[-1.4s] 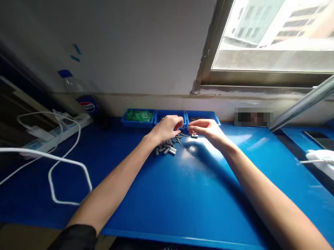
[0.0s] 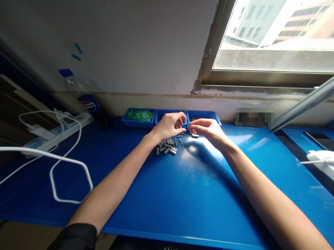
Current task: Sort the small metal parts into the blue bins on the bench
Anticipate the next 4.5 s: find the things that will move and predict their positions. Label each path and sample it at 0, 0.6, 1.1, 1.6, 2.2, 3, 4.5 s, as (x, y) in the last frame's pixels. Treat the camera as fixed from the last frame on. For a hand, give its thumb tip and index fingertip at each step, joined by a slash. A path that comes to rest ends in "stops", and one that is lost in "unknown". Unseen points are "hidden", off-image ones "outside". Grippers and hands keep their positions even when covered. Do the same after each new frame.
thin dark metal screw: (188, 128) (198, 121) hidden hidden hidden hidden hidden
thin dark metal screw: (181, 142) (182, 141) (184, 129) (187, 128) hidden hidden hidden
left hand: (185, 131)/(185, 125) (176, 141)/(179, 144) (183, 132)/(184, 129) (186, 129)/(183, 126) (179, 136)/(183, 136) (180, 130)/(185, 129) (178, 137)/(184, 137)
right hand: (191, 127)/(190, 125) (200, 118)/(200, 117) (196, 122)/(195, 121) (190, 128)/(189, 127) (204, 116)/(205, 113) (197, 123)/(196, 121) (202, 119)/(201, 117)

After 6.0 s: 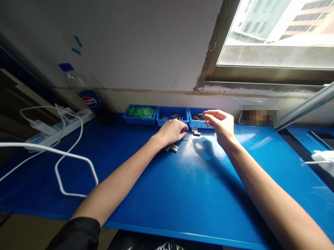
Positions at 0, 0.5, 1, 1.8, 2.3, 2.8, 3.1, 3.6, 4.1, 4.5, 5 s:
thin dark metal screw: hidden hidden (189, 117) (204, 115) hidden hidden hidden hidden hidden hidden hidden
thin dark metal screw: hidden hidden hidden hidden hidden (189, 117) (190, 120) (202, 118) hidden hidden hidden
thin dark metal screw: hidden hidden hidden hidden hidden hidden hidden hidden hidden (192, 120) (199, 116)
left hand: (185, 134)/(187, 132) (181, 133)/(188, 131) (192, 116)/(187, 118) (174, 133)/(174, 132) (180, 129)/(185, 129) (192, 116)/(188, 116) (191, 123)/(188, 120) (174, 133)/(180, 134) (184, 129)/(191, 126) (194, 121)/(188, 122) (177, 134)/(181, 135)
right hand: (204, 115)/(205, 114) (204, 116)/(205, 112) (196, 122)/(195, 116) (204, 114)/(206, 110) (201, 116)/(202, 114) (193, 125)/(192, 119) (194, 122)/(193, 119) (203, 116)/(203, 113) (197, 119)/(196, 118) (196, 119)/(193, 118) (200, 116)/(200, 113)

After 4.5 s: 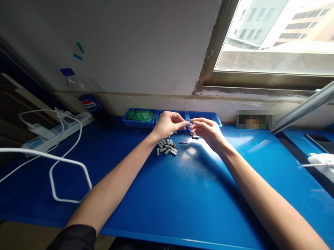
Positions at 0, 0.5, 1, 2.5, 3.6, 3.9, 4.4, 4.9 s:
thin dark metal screw: (183, 143) (183, 143) (184, 140) (186, 143) (187, 137) (185, 128) (186, 130) (201, 122)
thin dark metal screw: (190, 124) (197, 120) hidden hidden hidden hidden hidden hidden
left hand: (192, 124)/(187, 125) (176, 138)/(180, 138) (172, 142)/(182, 143) (184, 129)/(190, 120) (186, 138)/(186, 140) (184, 132)/(185, 127) (183, 131)/(185, 129) (176, 136)/(178, 133)
right hand: (194, 122)/(191, 121) (198, 119)/(199, 117) (200, 119)/(200, 117) (191, 126)/(189, 125) (197, 122)/(196, 121) (194, 124)/(193, 123) (188, 131)/(187, 130) (200, 119)/(201, 117)

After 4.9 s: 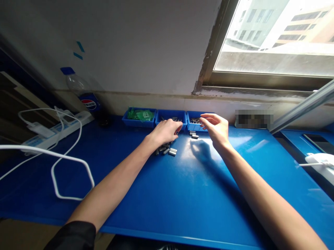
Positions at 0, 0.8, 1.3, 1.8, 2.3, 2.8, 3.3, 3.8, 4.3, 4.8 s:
silver metal sleeve: hidden hidden hidden hidden (192, 137) (185, 138) (183, 138) (171, 119) hidden hidden
silver metal sleeve: hidden hidden hidden hidden hidden hidden hidden (175, 140) (180, 141) (183, 137)
left hand: (175, 136)/(178, 133) (184, 127)/(188, 129) (186, 127)/(185, 124) (193, 139)/(197, 140) (179, 137)/(180, 139) (178, 139)/(183, 137) (182, 141)/(182, 140) (170, 121)/(173, 117) (175, 134)/(178, 136) (181, 139)/(183, 137)
right hand: (199, 119)/(200, 117) (197, 122)/(197, 120) (191, 128)/(189, 126) (205, 117)/(205, 114) (195, 125)/(193, 124) (187, 140)/(184, 137) (187, 136)/(190, 134) (181, 143)/(177, 140) (181, 142)/(179, 141) (187, 136)/(188, 133)

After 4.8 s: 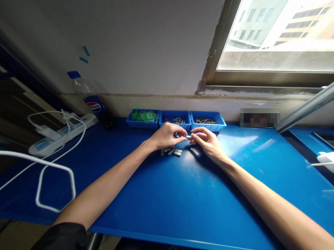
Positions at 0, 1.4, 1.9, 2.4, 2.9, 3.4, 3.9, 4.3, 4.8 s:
silver metal sleeve: hidden (186, 139) (188, 135) (188, 137) (174, 119) hidden hidden hidden hidden
pile of silver metal sleeves: (171, 151) (171, 151) (171, 151) (171, 151) (171, 151) (169, 145) (173, 143) stops
left hand: (186, 139)/(188, 137) (181, 131)/(183, 131) (184, 136)/(188, 133) (189, 139)/(189, 139) (176, 121)/(174, 114) (161, 159)/(171, 136) (170, 146)/(175, 142) (183, 133)/(183, 128) (188, 139)/(187, 135)
right hand: (192, 136)/(192, 133) (188, 141)/(185, 140) (191, 135)/(191, 135) (190, 135)/(189, 137) (191, 133)/(190, 138) (178, 158)/(176, 148) (186, 143)/(183, 137) (183, 145)/(188, 140) (188, 141)/(191, 139)

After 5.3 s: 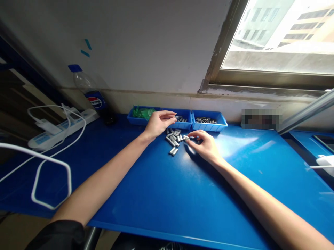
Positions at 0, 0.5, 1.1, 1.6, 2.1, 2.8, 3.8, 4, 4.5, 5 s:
silver metal sleeve: (186, 138) (187, 134) (189, 135) (180, 120) hidden hidden hidden hidden hidden hidden
silver metal sleeve: hidden hidden hidden hidden hidden hidden (193, 132) (190, 132) (190, 134) (179, 121)
left hand: (179, 120)/(177, 115) (183, 128)/(184, 127) (188, 134)/(187, 133) (182, 123)/(180, 120) (181, 126)/(182, 125) (188, 134)/(188, 133) (183, 131)/(184, 131) (184, 133)/(186, 132) (190, 136)/(188, 135) (180, 126)/(180, 123)
right hand: (187, 140)/(187, 138) (190, 134)/(189, 135) (191, 138)/(194, 135) (188, 140)/(186, 135) (188, 137)/(191, 137) (191, 135)/(193, 136) (192, 133)/(192, 133) (192, 134)/(190, 131) (190, 139)/(195, 137) (186, 139)/(189, 140)

